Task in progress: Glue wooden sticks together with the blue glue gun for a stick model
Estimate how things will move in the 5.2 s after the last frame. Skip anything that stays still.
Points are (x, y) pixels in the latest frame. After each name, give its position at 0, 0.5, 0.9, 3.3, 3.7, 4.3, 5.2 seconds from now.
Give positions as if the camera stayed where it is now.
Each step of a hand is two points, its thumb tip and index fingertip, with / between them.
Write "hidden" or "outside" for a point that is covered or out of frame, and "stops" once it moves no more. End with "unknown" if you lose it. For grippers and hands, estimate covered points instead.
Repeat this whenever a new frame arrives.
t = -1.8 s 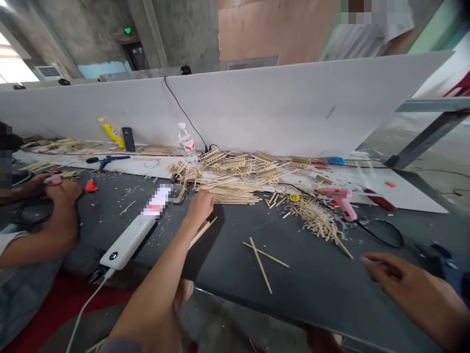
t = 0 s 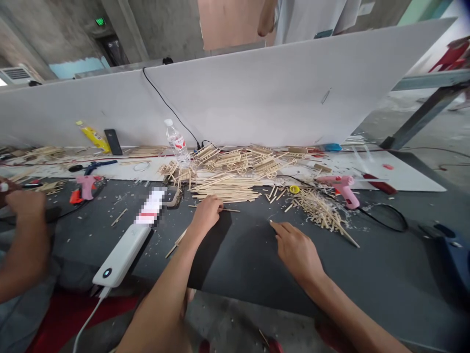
blue hand cutter: (455, 255) (455, 255) (455, 255) (454, 259) outside (384, 229) (378, 210)
long wooden stick: (216, 208) (212, 195) (220, 201) (262, 233) (254, 220) (247, 210) (247, 215)
short wooden stick: (247, 251) (275, 236) (268, 240) (275, 243) stops
short wooden stick: (276, 228) (280, 230) (280, 231) (287, 245) stops
left hand: (218, 208)/(222, 212) (219, 197)/(227, 195) (221, 202)/(226, 205) (261, 235)/(268, 235) (255, 227)/(261, 219) (242, 224)/(249, 208) (255, 212)/(250, 208)
right hand: (284, 237)/(270, 225) (283, 237)/(273, 232) (276, 246)/(268, 239) (433, 251)/(465, 258) (430, 243)/(429, 239) (371, 242)/(368, 235) (364, 227)/(369, 221)

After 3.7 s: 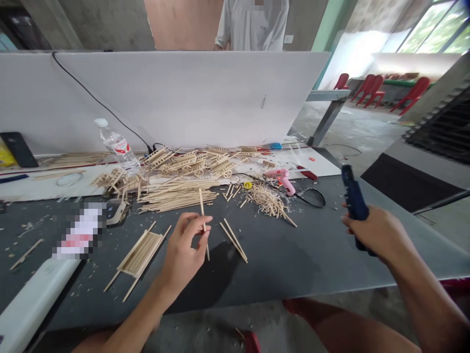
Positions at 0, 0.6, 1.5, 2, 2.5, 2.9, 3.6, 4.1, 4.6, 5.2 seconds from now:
blue hand cutter: (356, 206) (311, 211) (305, 196) (230, 225) (227, 217) (229, 220) (238, 215) stops
long wooden stick: (204, 225) (200, 215) (198, 220) (191, 241) (189, 230) (211, 239) (220, 225) (220, 230) (223, 243) (221, 247)
short wooden stick: (236, 239) (236, 239) (236, 239) (236, 239) (236, 239) (216, 244) (216, 243) (216, 245) (220, 263) (218, 265)
left hand: (206, 231)/(212, 222) (195, 230)/(202, 213) (204, 216)/(202, 212) (195, 223)/(191, 225) (196, 228)/(196, 229) (217, 238)/(219, 234) (220, 242)/(224, 240) (220, 250)/(230, 245) (229, 258)/(232, 256) (228, 262)/(227, 257)
right hand: (336, 216)/(336, 212) (303, 223)/(301, 218) (296, 212)/(300, 206) (237, 241)/(238, 227) (228, 236)/(228, 230) (216, 241)/(221, 230) (221, 236)/(227, 221) (221, 238)/(225, 227) (222, 236)/(230, 226) (227, 238)/(230, 229)

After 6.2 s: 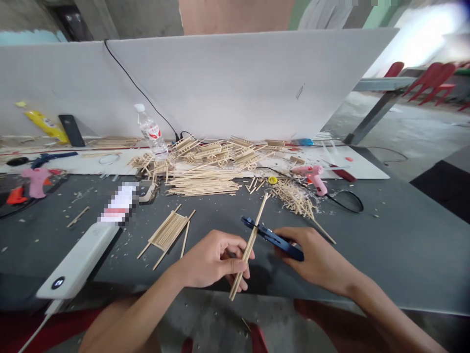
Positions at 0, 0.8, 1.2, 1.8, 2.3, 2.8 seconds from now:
blue hand cutter: (275, 240) (274, 244) (268, 244) (266, 228) (277, 224) (276, 230)
long wooden stick: (249, 245) (250, 255) (243, 256) (232, 261) (184, 225) (216, 229)
short wooden stick: (242, 265) (241, 273) (235, 273) (229, 261) (182, 225) (214, 228)
left hand: (252, 266)/(254, 263) (254, 273)/(251, 269) (250, 273)/(247, 270) (244, 262)/(238, 259) (181, 236)/(181, 240) (214, 236)/(213, 233)
right hand: (282, 252)/(270, 247) (283, 255)/(284, 256) (278, 256)/(280, 257) (270, 239)/(271, 241) (276, 237)/(278, 239) (273, 243)/(274, 244)

